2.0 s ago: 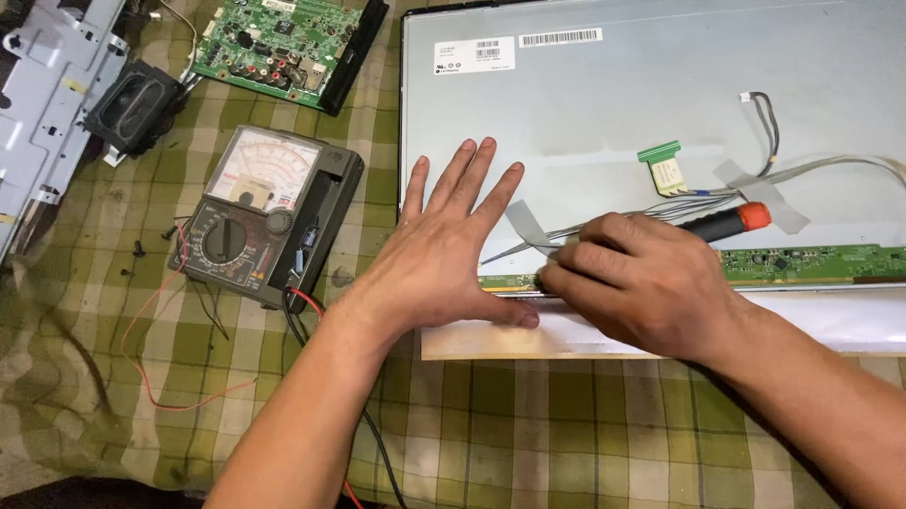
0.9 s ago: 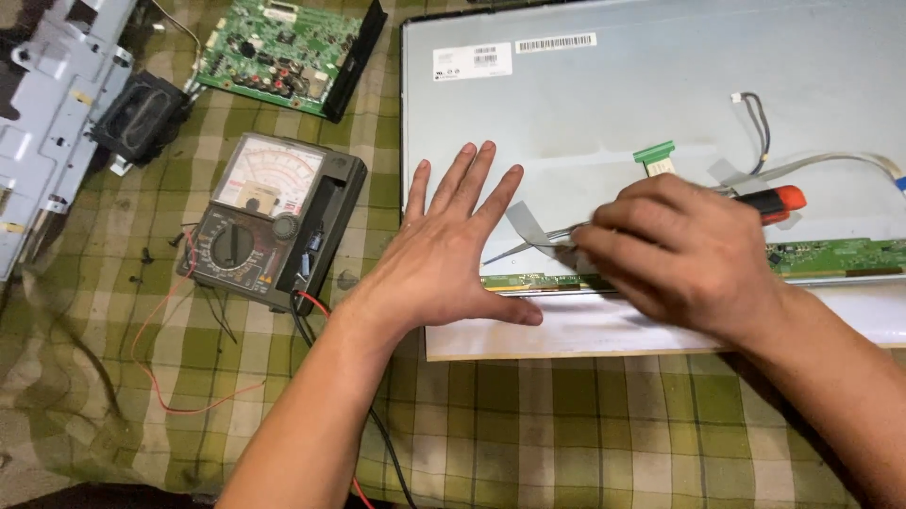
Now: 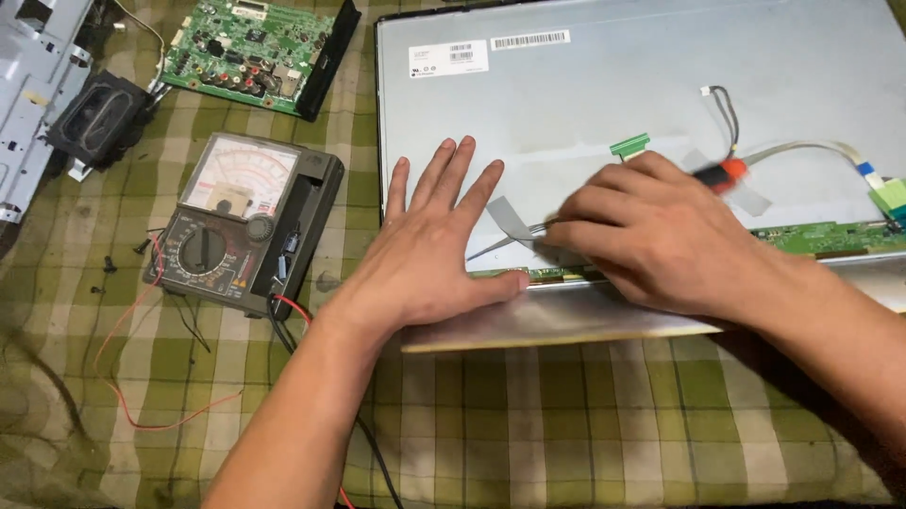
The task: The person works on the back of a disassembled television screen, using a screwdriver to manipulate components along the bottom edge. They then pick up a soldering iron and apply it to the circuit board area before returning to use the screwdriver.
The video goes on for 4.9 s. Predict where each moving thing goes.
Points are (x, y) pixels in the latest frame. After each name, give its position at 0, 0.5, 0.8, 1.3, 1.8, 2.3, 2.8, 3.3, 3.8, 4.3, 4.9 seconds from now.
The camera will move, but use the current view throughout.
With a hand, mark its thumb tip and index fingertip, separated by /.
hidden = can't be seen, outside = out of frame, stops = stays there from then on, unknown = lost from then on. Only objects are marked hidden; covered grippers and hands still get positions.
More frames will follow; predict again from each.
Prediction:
orange and black utility knife: (704, 181) (624, 168) (628, 169) (632, 171) stops
silver foil cover flap: (637, 320) (633, 324) (633, 326) (637, 324) (652, 321) (646, 321) (645, 322) (656, 322) stops
left hand: (527, 283)/(499, 162) (532, 317)/(500, 162) stops
right hand: (573, 239)/(550, 233) (534, 264)/(522, 261) (534, 261)/(521, 263) (528, 271)/(520, 261) (530, 259)/(521, 259) (533, 261)/(520, 259) (527, 264)/(521, 258) (531, 265)/(523, 258) (536, 252)/(524, 258) (535, 258)/(525, 257) (541, 259)/(527, 262)

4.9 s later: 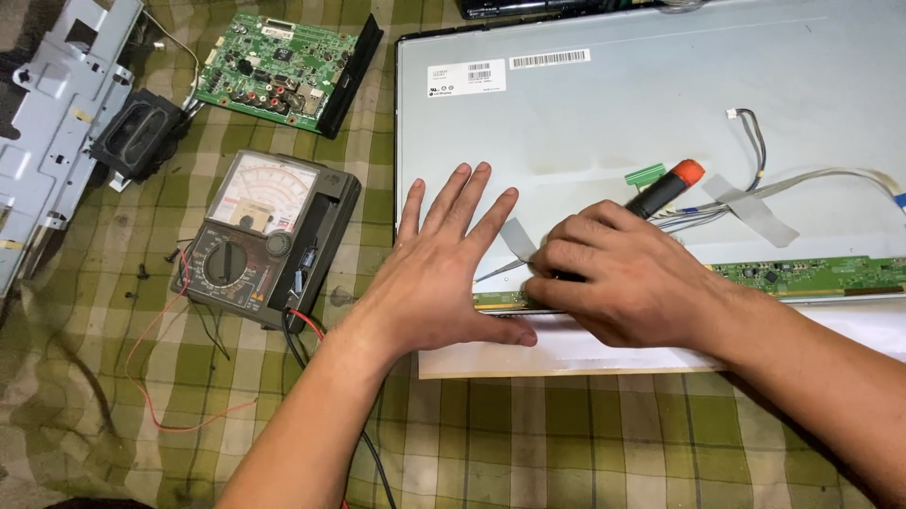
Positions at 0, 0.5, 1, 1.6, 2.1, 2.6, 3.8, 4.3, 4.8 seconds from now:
orange and black utility knife: (647, 202) (654, 204) (656, 203) (622, 183) (628, 184) (636, 191) (644, 197) stops

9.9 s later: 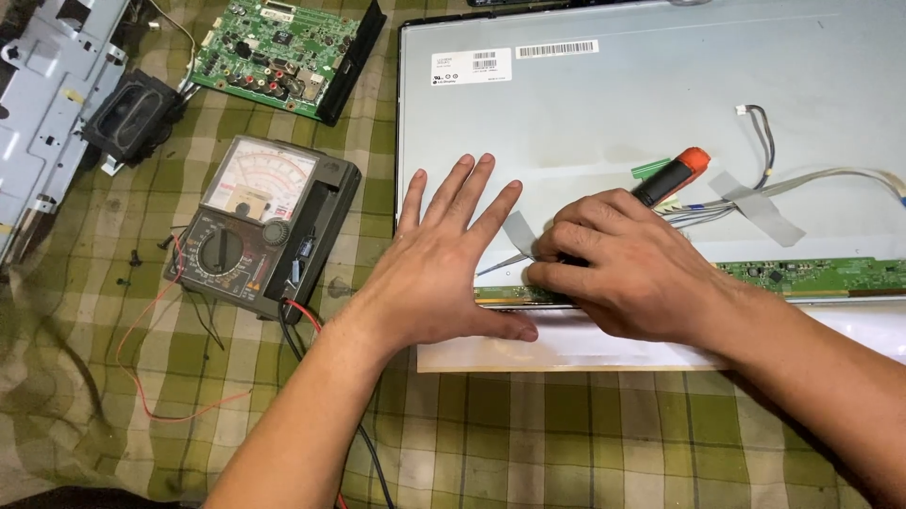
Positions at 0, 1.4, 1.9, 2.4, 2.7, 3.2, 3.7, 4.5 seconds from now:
orange and black utility knife: (653, 189) (650, 187) (651, 187) outside outside outside stops
blue-handled brush: hidden hidden hidden outside outside outside (688, 298) (593, 369)
silver foil cover flap: (665, 355) (670, 353) (672, 352) outside outside (869, 422) (730, 413) (826, 421)
left hand: (539, 339)/(518, 180) (540, 339)/(519, 181) (540, 341)/(519, 180) (544, 308)/(535, 190) (534, 333)/(532, 184) (544, 341)/(534, 191) (541, 369)/(518, 204) (525, 363)/(521, 200)
right hand: (546, 273)/(533, 276) (548, 280)/(535, 280) (547, 275)/(533, 275) (757, 161)/(761, 118) outside outside (610, 258)/(595, 254) (539, 330)/(532, 319)

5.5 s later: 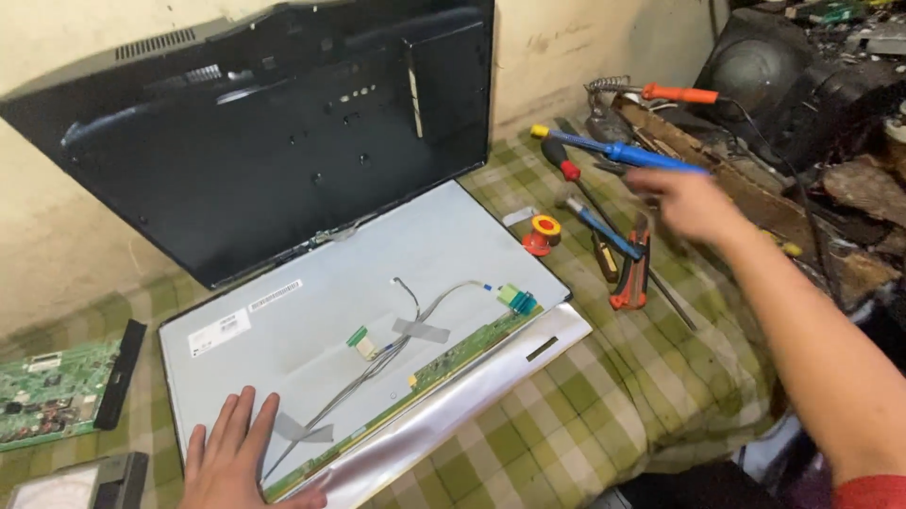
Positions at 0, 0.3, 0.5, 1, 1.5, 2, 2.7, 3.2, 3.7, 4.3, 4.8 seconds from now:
orange soldering iron: (662, 92) (662, 92) (661, 79) (578, 181) (601, 161) (542, 210) (520, 252) (536, 238) (526, 245) (539, 235) (531, 247)
orange solder spool: (541, 236) (541, 236) (541, 236) (542, 236) (555, 214) (496, 280) (491, 301) (504, 310) (495, 307) stops
silver foil cover flap: (453, 410) (374, 442) stops
right hand: (673, 202)/(626, 181) (710, 78)/(668, 100) (703, 63)/(672, 82) (552, 224)/(565, 186) (566, 221)/(601, 177) (550, 281)/(551, 224) (516, 285)/(534, 254) (529, 265)/(538, 254) (511, 300)/(536, 256) (532, 273)/(555, 242) (524, 279)/(541, 262)

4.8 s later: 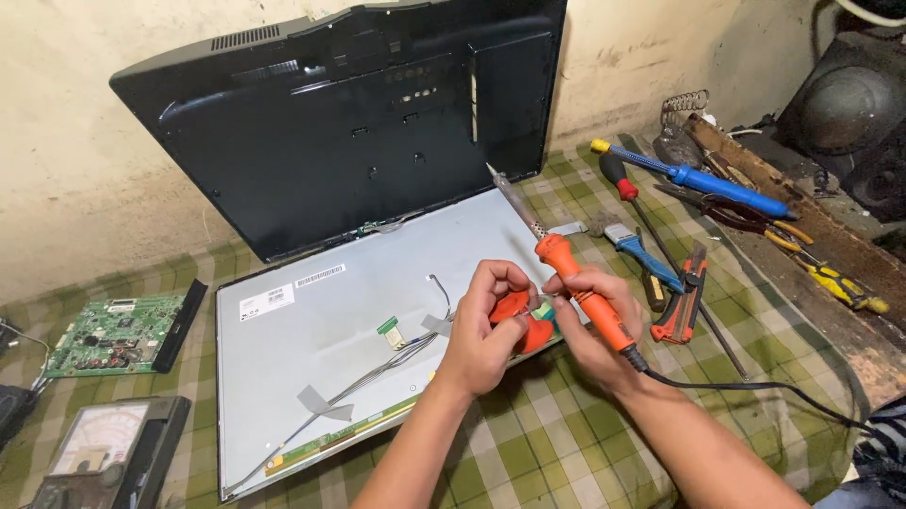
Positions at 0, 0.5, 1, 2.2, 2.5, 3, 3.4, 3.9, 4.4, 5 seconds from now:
orange soldering iron: (563, 263) (563, 261) (559, 262) (654, 212) (654, 210) (757, 199) (774, 195) (673, 218) (502, 307) (419, 372)
orange solder spool: (521, 320) (526, 323) (527, 321) hidden hidden (620, 263) (620, 263) (620, 263) hidden hidden
silver foil cover flap: (385, 436) (385, 436) (385, 436) (385, 436) (385, 436) (385, 436) (385, 436) (385, 436) (451, 421) (430, 429)
left hand: (520, 320)/(524, 288) (527, 323)/(520, 282) (532, 322)/(516, 276) (624, 238)/(620, 238) (608, 236)/(616, 247) (573, 214)/(583, 214) (666, 198)/(663, 197) (577, 256)/(573, 258) (280, 470)/(280, 461) (265, 459)/(269, 455)
right hand: (551, 295)/(570, 280) (546, 304)/(578, 276) (555, 296)/(572, 282) (635, 238)/(670, 216) (636, 238)/(673, 215) (725, 219)/(767, 202) (733, 213)/(767, 213) (646, 241)/(672, 240) (533, 311)/(516, 293) (436, 364)/(422, 358)

